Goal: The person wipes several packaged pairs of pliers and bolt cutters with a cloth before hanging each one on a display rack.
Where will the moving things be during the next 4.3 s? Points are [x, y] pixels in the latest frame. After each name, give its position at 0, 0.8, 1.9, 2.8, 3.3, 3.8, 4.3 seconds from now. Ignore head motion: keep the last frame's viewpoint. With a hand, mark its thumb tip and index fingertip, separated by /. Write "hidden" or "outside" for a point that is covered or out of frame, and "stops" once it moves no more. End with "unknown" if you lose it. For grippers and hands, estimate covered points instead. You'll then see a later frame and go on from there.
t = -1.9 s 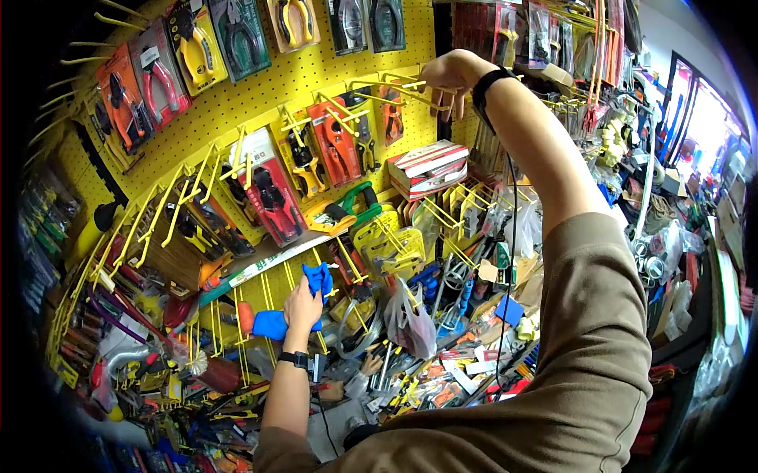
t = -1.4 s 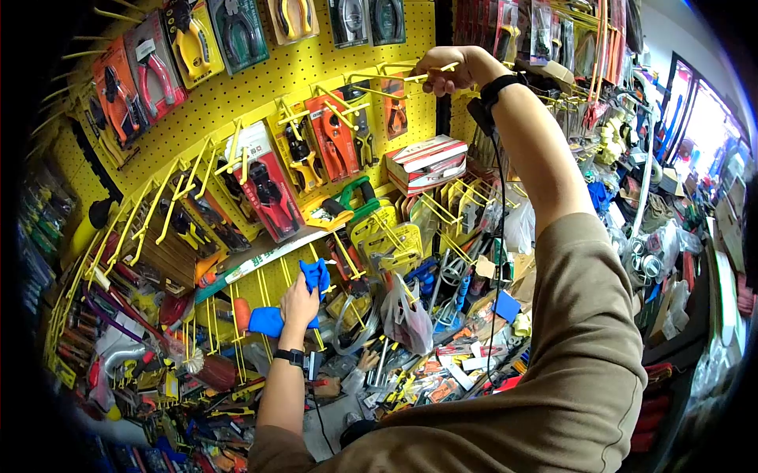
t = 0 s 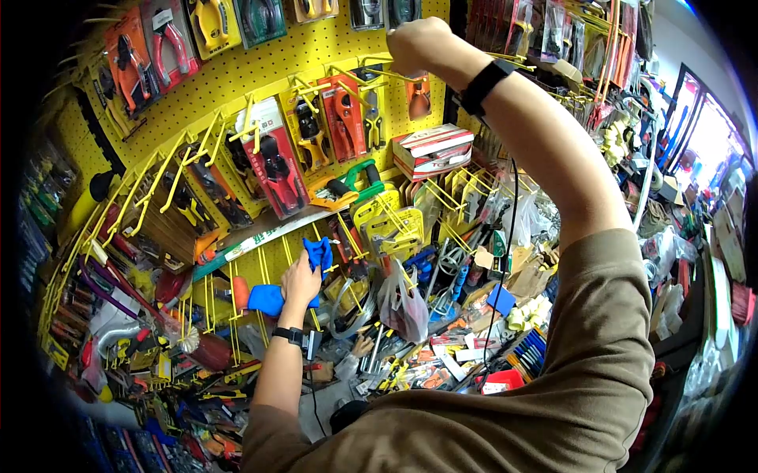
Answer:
small orange packaged pliers: [418, 96] [388, 111] stops

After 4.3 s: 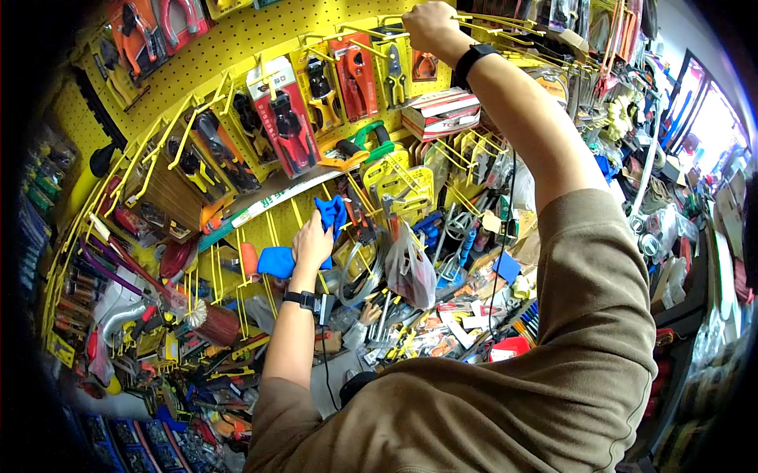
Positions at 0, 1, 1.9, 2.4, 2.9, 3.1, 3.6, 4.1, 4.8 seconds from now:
packaged grey and yellow pliers: [394, 69] [373, 70] stops
orange-red packaged cutters: [355, 77] [351, 75] [359, 73] [332, 84] stops
right hand: [415, 27]/[416, 26] [357, 29]/[352, 43] [366, 25]/[364, 42] outside/[340, 2] [309, 30]/[307, 40] [304, 34]/[308, 39] [305, 40]/[312, 44] [319, 31]/[322, 36] [347, 14]/[330, 36]

